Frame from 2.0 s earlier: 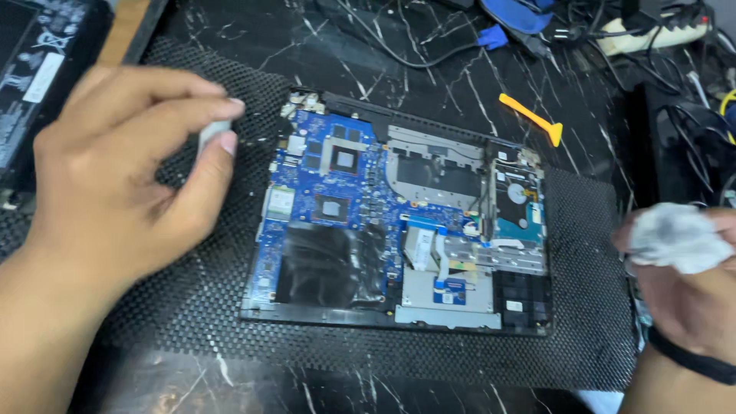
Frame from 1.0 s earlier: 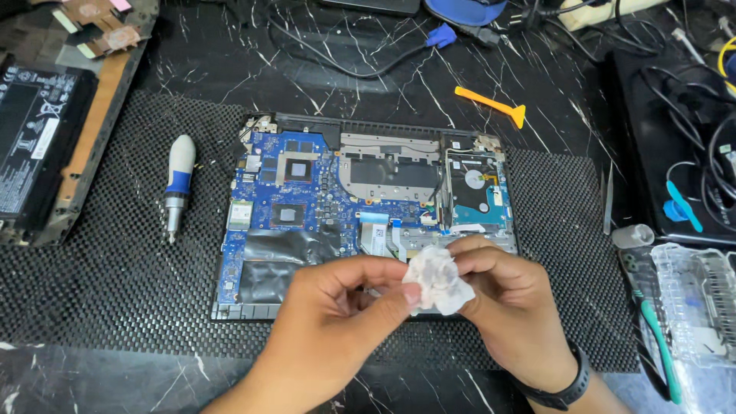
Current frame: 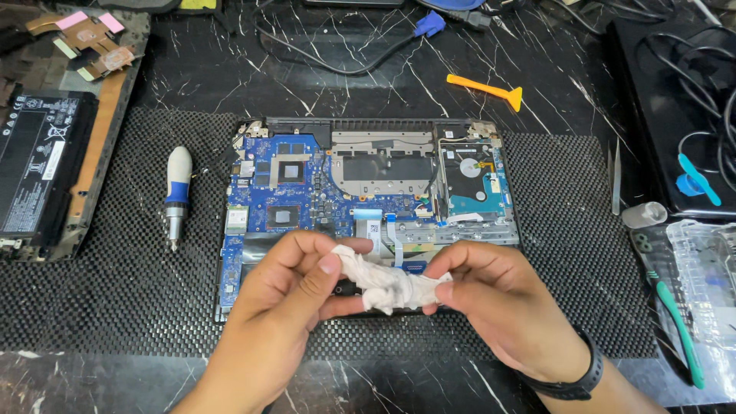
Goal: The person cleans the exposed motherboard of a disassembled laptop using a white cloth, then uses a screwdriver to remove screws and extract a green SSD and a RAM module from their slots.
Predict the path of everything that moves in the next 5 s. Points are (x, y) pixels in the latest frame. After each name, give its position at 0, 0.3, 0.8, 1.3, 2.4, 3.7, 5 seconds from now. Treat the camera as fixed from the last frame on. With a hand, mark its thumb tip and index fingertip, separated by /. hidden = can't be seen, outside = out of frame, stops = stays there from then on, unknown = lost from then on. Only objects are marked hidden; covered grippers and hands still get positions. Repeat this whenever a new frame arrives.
crumpled white cloth: (391, 284) (394, 265) (408, 321) (417, 289) (410, 297) (422, 291) (425, 304)
left hand: (334, 261)/(342, 264) (324, 277)/(331, 269) (398, 319)/(401, 261) (401, 312)/(394, 280) (393, 314)/(393, 273) (400, 305)/(394, 273) (390, 314)/(386, 269)
right hand: (437, 288)/(426, 279) (459, 262)/(453, 262) (458, 274)/(444, 266) (435, 294)/(427, 275) (422, 307)/(419, 265) (434, 330)/(432, 234) (413, 323)/(413, 266)

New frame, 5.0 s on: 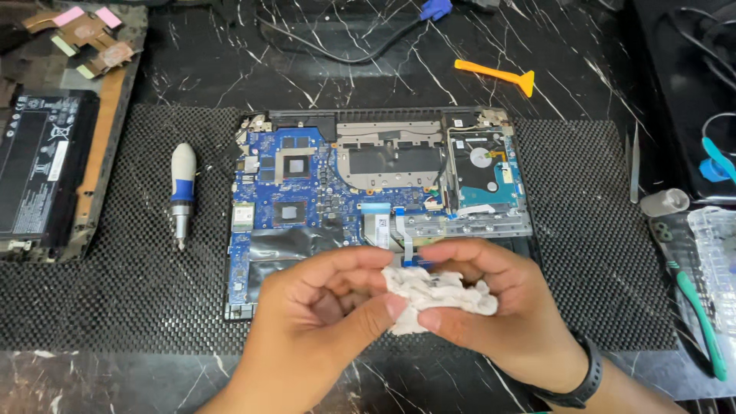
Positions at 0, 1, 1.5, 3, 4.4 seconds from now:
crumpled white cloth: (435, 297) (422, 255) (295, 185) (298, 203) (282, 230)
left hand: (399, 308)/(394, 262) (324, 249)/(303, 184) (164, 172)/(155, 165) (151, 162)/(139, 156) (147, 166)/(135, 159)
right hand: (423, 316)/(422, 257) (414, 276)/(433, 254) (311, 199)/(275, 176) (314, 195)/(295, 205) (299, 231)/(306, 229)

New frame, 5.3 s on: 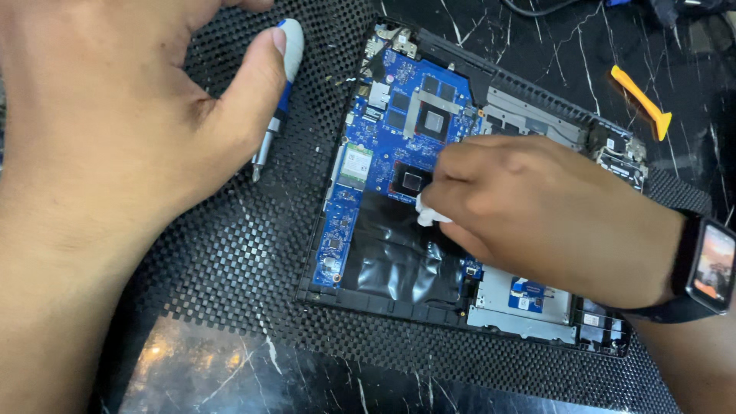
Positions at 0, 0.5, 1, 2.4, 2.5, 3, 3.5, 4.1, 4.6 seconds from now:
crumpled white cloth: (429, 212) (428, 198) (411, 179) (437, 168) (421, 186) (429, 179) (424, 206) (391, 167) (409, 128)
left hand: (255, 48)/(244, 30) (256, 40)/(248, 21) (265, 32)/(255, 10) (275, 26)/(260, 12) stops
right hand: (450, 225)/(452, 214) (447, 214)/(435, 205) (428, 192)/(431, 193) (449, 176)/(435, 165) (438, 196)/(429, 185) (446, 194)/(432, 182) (450, 201)/(456, 212) (416, 179)/(432, 173) (435, 133)/(421, 133)

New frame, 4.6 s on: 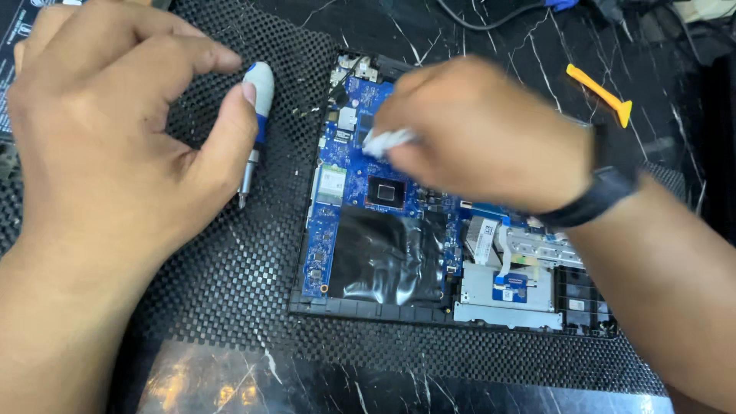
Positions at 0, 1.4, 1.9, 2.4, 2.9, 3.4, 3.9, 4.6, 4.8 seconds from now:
crumpled white cloth: (385, 141) hidden outside stops
left hand: (241, 73)/(226, 65) (239, 77)/(230, 62) (356, 220)/(359, 200) (405, 281)/(397, 253) (395, 250)/(393, 226) (413, 245)/(403, 237) (438, 238)/(404, 262) (419, 250)/(406, 278) (404, 260)/(390, 292)

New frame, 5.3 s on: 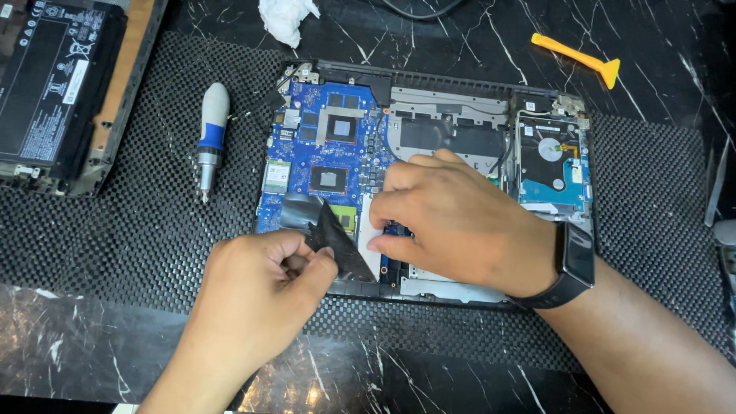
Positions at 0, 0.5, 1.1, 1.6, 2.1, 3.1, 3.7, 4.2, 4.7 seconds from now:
white and blue screwdriver: (210, 139) (210, 139) (210, 139) (210, 139) (210, 139) (210, 135) (410, 213) (417, 117) (305, 175)
black plastic shielding film: (330, 237) (289, 249) (171, 220) (87, 102) outside outside stops
left hand: (326, 257)/(307, 291) (262, 256)/(232, 296) (123, 218)/(125, 218) unknown
right hand: (372, 250)/(388, 239) (377, 248)/(385, 237) (381, 250)/(386, 233) (387, 252)/(389, 232) (386, 255)/(388, 233) (678, 113)/(669, 123) (429, 243)/(462, 136) (427, 45)/(431, 76) (301, 138)/(310, 143)

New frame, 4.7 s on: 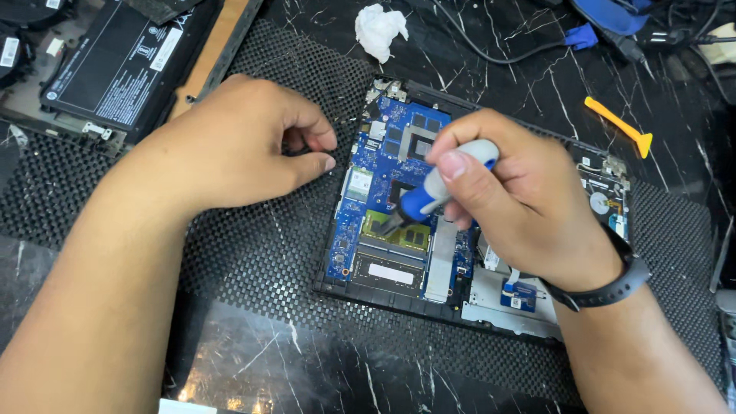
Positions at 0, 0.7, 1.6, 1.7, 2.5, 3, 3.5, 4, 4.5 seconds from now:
white and blue screwdriver: (435, 190) (497, 185) (496, 193) (494, 198) (505, 191) (505, 184) (500, 190) (506, 182) (493, 189)
left hand: (320, 162)/(325, 159) (322, 145)/(321, 137) (331, 123)/(329, 106) (361, 125)/(364, 102) (494, 239)/(481, 210) (500, 238)/(484, 206) (475, 226)/(457, 208) (496, 236)/(480, 212) (474, 224)/(476, 214)
right hand: (447, 155)/(437, 160) (497, 148)/(504, 161) (487, 183)/(499, 175) (481, 190)/(495, 171) (489, 214)/(502, 146) (492, 192)/(514, 151) (524, 187)/(508, 143) (498, 190)/(492, 163) (524, 183)/(507, 150)

